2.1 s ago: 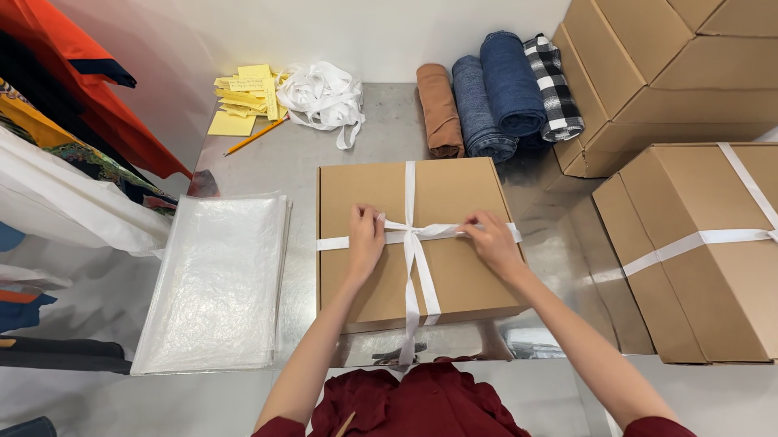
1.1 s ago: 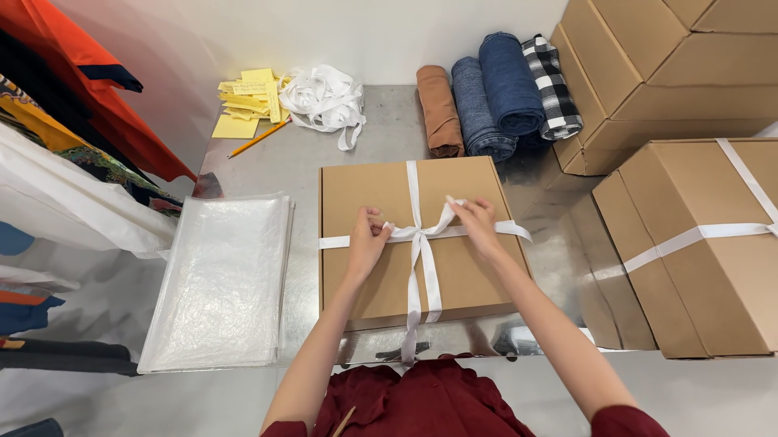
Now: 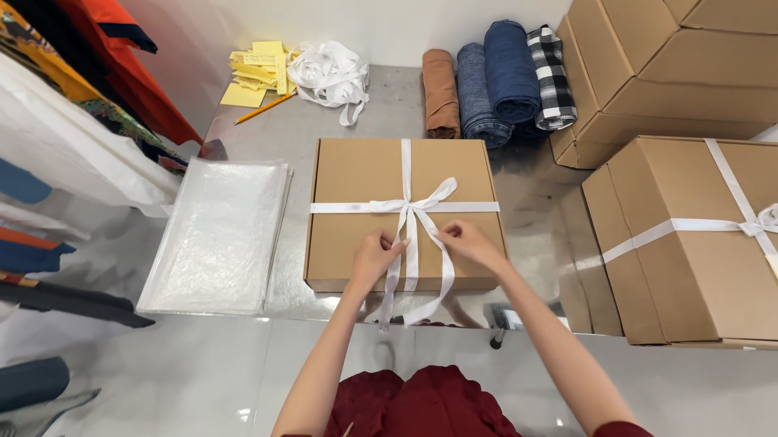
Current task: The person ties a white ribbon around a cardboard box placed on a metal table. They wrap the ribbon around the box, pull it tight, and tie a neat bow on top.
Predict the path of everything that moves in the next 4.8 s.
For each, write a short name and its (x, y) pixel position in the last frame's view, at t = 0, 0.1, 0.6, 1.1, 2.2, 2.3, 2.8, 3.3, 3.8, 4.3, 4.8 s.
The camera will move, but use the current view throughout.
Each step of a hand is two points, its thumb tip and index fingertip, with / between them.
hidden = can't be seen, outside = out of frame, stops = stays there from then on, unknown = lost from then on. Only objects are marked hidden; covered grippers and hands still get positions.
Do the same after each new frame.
left hand: (407, 246)/(393, 245) (406, 255)/(395, 254) (391, 255)/(392, 258) (388, 215)/(384, 224) (394, 159)/(393, 177) (397, 158)/(397, 172) (397, 170)/(397, 165) (400, 189)/(389, 175) (421, 200)/(412, 187) (410, 205)/(402, 186) (407, 203)/(409, 197)
right hand: (433, 237)/(441, 234) (424, 245)/(435, 240) (440, 249)/(439, 254) (452, 219)/(451, 227) (432, 168)/(428, 170) (433, 166)/(430, 171) (429, 170)/(429, 173) (419, 193)/(417, 180) (414, 201)/(416, 187) (427, 189)/(429, 178) (432, 205)/(421, 204)

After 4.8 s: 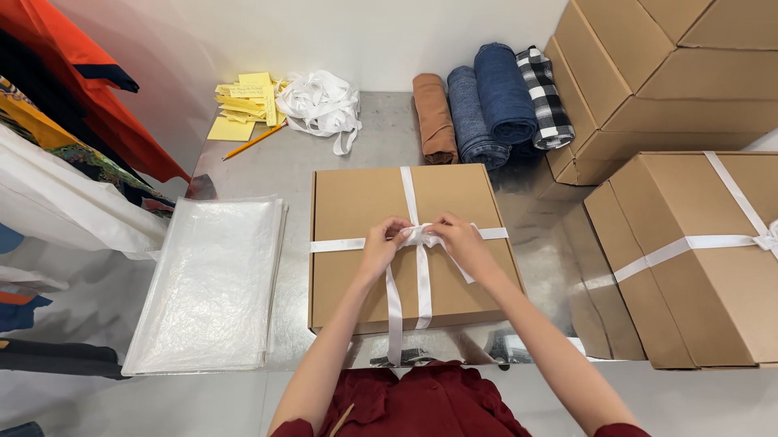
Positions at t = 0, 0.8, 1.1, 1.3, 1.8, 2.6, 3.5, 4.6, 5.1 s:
left hand: (411, 232)/(413, 225) (403, 215)/(406, 211) (392, 211)/(391, 208) (385, 208)/(385, 208) (395, 213)/(387, 195) (417, 243)/(422, 237) (416, 237)/(404, 236) (388, 248)/(387, 246) (412, 211)/(410, 206)
right hand: (438, 233)/(427, 234) (430, 245)/(420, 244) (453, 262)/(450, 260) (456, 266)/(454, 265) (447, 272)/(450, 257) (448, 272)/(454, 270) (433, 246)/(433, 237) (425, 245)/(420, 233) (451, 279)/(462, 263)

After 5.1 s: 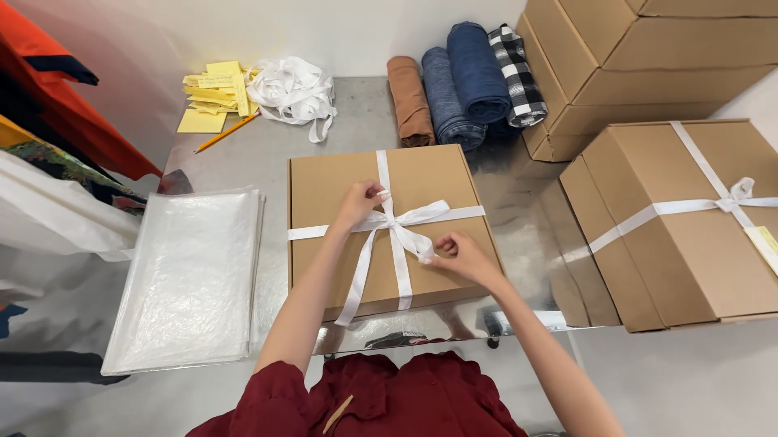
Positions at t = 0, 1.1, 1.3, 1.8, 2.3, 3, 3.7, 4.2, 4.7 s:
left hand: (387, 199)/(385, 193) (354, 189)/(352, 194) (357, 188)/(354, 193) (350, 184)/(339, 183) (349, 226)/(351, 222) (353, 247)/(351, 249) (378, 231)/(376, 220) (381, 254)/(375, 248) (372, 181)/(374, 169)
right hand: (426, 264)/(438, 248) (434, 256)/(438, 254) (438, 255)/(441, 251) (439, 235)/(444, 227) (432, 205)/(421, 198) (418, 185)/(413, 188) (401, 236)/(389, 222) (436, 219)/(431, 214) (442, 222)/(437, 222)

